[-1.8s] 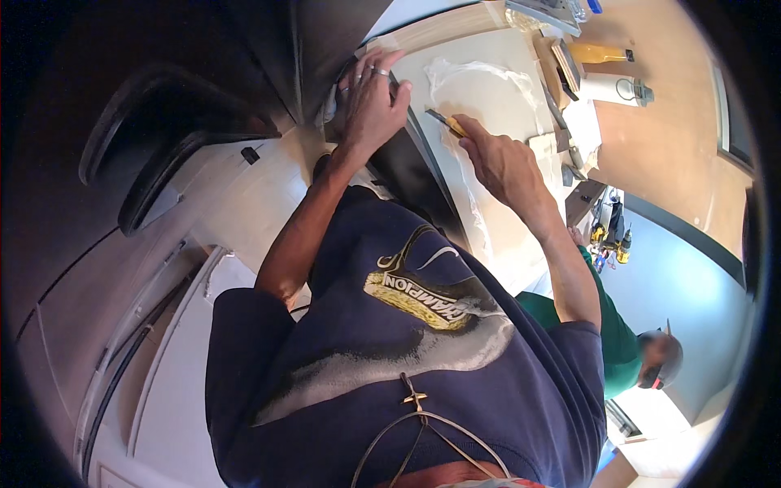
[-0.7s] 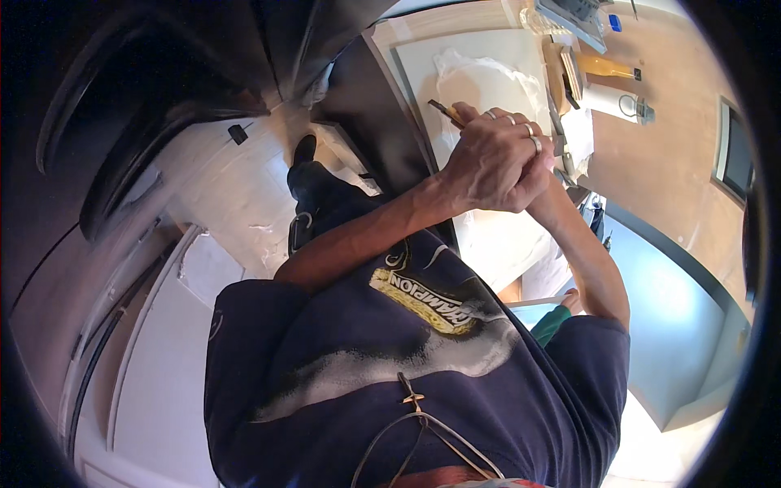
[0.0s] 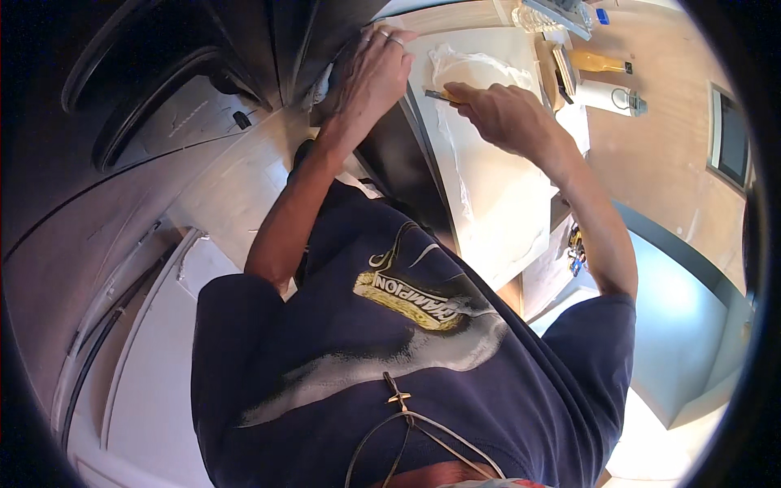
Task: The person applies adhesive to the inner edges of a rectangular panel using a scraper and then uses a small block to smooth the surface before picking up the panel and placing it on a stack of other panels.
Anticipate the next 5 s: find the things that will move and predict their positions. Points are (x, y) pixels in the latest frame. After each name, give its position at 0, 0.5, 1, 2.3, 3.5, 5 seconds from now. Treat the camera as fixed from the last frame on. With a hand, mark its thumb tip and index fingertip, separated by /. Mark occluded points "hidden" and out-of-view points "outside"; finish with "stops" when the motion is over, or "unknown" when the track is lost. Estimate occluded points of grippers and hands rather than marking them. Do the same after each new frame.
yellow utility knife: (448, 96) (455, 101) (447, 101) (458, 107) (486, 106) (453, 117)
right hand: (463, 105)/(449, 85) (473, 117)/(458, 89) (470, 113)/(452, 87) (474, 122)/(454, 91) (497, 127)/(487, 92) (468, 134)/(454, 102)

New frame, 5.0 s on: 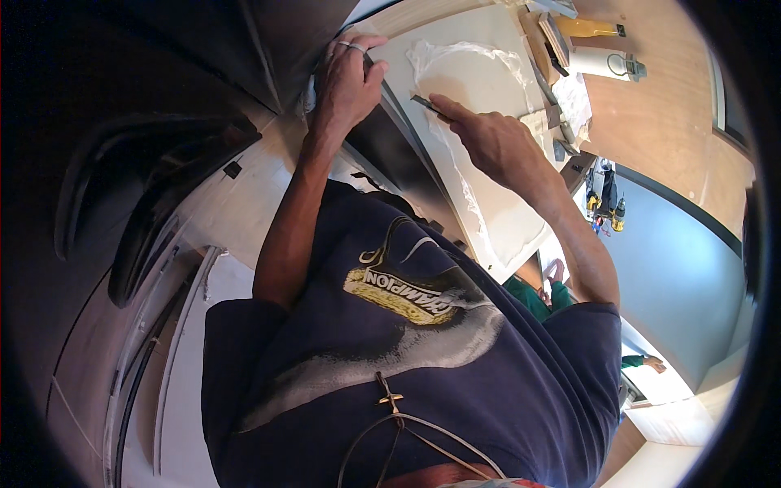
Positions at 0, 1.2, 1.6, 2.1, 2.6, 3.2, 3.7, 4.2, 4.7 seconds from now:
yellow utility knife: (438, 112) (435, 117) (481, 73) (470, 166) (447, 201) (452, 247) (442, 264) (440, 284) (449, 297)
left hand: (383, 63)/(382, 39) (386, 60)/(387, 36) (383, 61)/(382, 37) (402, 86)/(393, 32) (391, 75)/(378, 19) (402, 68)/(391, 17) (389, 56)/(388, 3) (478, 143)/(502, 123) (518, 119)/(524, 93)
right hand: (456, 127)/(437, 96) (448, 134)/(438, 100) (492, 96)/(475, 63) (470, 185)/(479, 155) (446, 220)/(463, 195) (445, 262)/(466, 246) (434, 278)/(460, 268) (431, 297)/(453, 287) (441, 308)/(463, 301)

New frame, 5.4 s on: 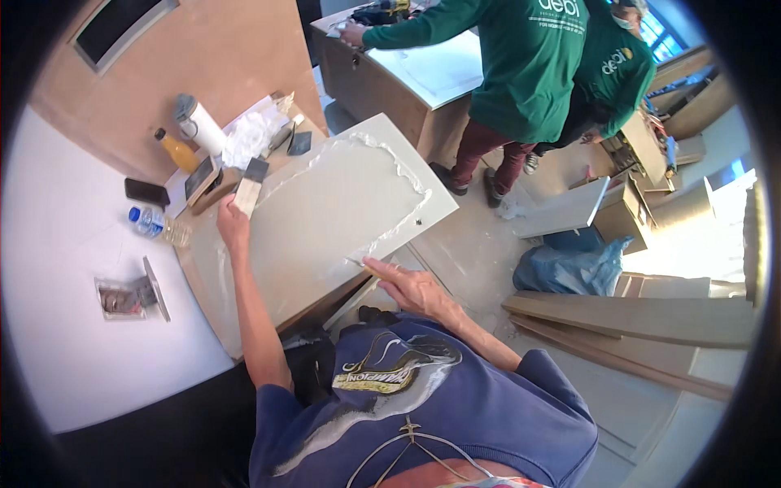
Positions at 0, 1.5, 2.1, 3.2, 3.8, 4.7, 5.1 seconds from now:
yellow utility knife: (370, 270) (266, 133) stops
flat gray smoothing block wrapped in tape: (250, 187) (240, 185) (241, 180) (234, 189) (235, 188) (241, 185) (244, 177)
left hand: (230, 203)/(232, 195) (215, 199)/(216, 191) (214, 193)/(216, 186) (208, 202)/(208, 198) (210, 201)/(209, 197) (216, 199)/(217, 193) (228, 188)/(224, 184)
right hand: (383, 282)/(369, 256) (396, 138)/(398, 113) (385, 107)/(374, 116) (404, 139)/(401, 138) (405, 143)/(407, 146) (411, 141)/(411, 142) (374, 143)/(375, 133)

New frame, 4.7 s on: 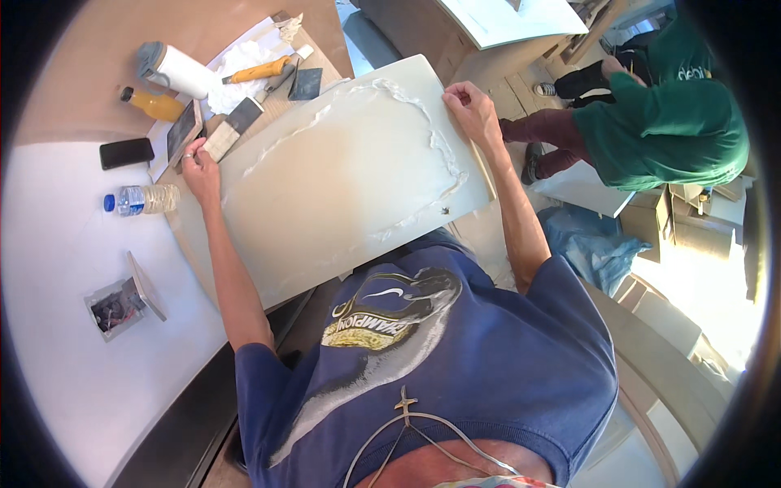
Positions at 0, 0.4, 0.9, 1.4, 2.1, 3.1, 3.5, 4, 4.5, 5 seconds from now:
flat gray smoothing block wrapped in tape: (231, 129) (235, 121) (230, 114) (432, 168) (470, 154) (469, 150) stops
left hand: (202, 149)/(204, 140) (215, 135)/(211, 129) (214, 138)/(216, 129) (414, 177)/(428, 178) (440, 130)/(449, 117) (435, 139)/(448, 116) stops
right hand: (452, 94)/(451, 93) (404, 97)/(407, 85) (366, 153)/(365, 128) (442, 141)/(424, 132) (467, 117)/(462, 126) (456, 115)/(458, 124) stops

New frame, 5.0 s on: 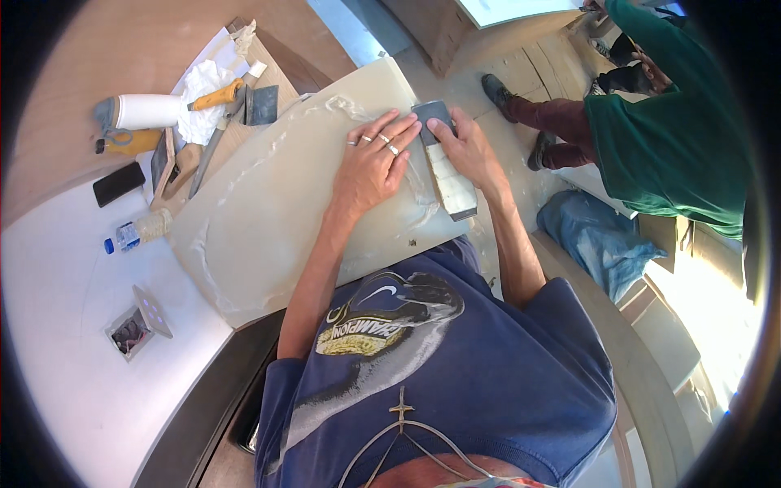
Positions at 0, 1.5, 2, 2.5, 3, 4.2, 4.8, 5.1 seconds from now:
flat gray smoothing block wrapped in tape: (445, 162) (459, 246) (471, 287) (526, 306) (543, 313) (530, 315) (510, 303) (509, 278)
left hand: (402, 154)/(418, 126) (401, 116)/(409, 95) (392, 105)/(395, 77) (428, 165)/(424, 134) (441, 216)/(446, 186) (456, 245)/(467, 228) (464, 241)/(479, 222) (451, 199)/(453, 175)
right hand: (430, 122)/(440, 129) (472, 222)/(478, 204) (484, 267)/(484, 252) (539, 289)/(537, 267) (556, 296)/(550, 280) (536, 295)/(528, 282) (510, 280)/(505, 269) (513, 252)/(509, 243)

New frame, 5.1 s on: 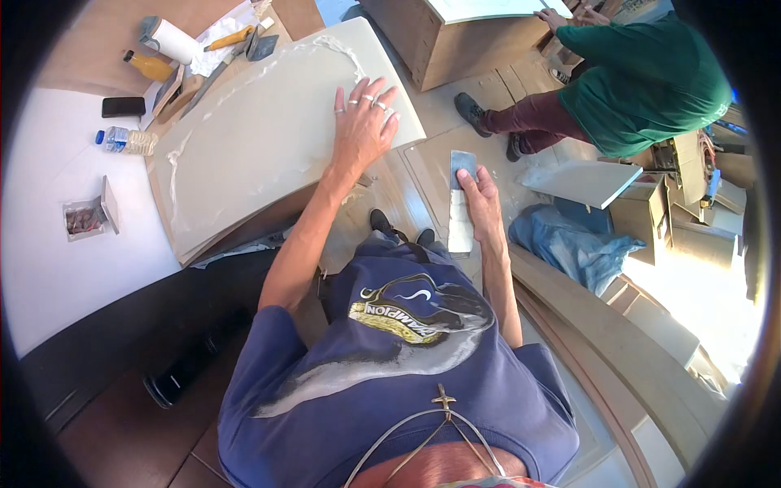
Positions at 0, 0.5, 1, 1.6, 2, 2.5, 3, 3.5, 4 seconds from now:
flat gray smoothing block wrapped in tape: (461, 203) (457, 150) (438, 83) (407, 43) (238, 59) (206, 63) (197, 78) stops
large cream rectangular panel with adhesive marks: (275, 134) (275, 134) (275, 134) (275, 134) (275, 134) (275, 134) (275, 134) (246, 158) (248, 183)
left hand: (395, 115)/(394, 90) (378, 57)/(373, 36) (372, 48)/(359, 21) (402, 63)/(382, 53) (246, 72)/(241, 78) (202, 78)/(193, 75) (219, 214)/(206, 211) (270, 202)/(273, 210) (286, 207)/(289, 209)
right hand: (461, 171)/(457, 169) (454, 121)/(450, 123) (425, 59)/(422, 65) (399, 20)/(392, 27) (358, 31)/(356, 23) (389, 81)/(377, 88) (368, 46)/(383, 30) (291, 54)/(317, 48) (282, 43)/(302, 39)

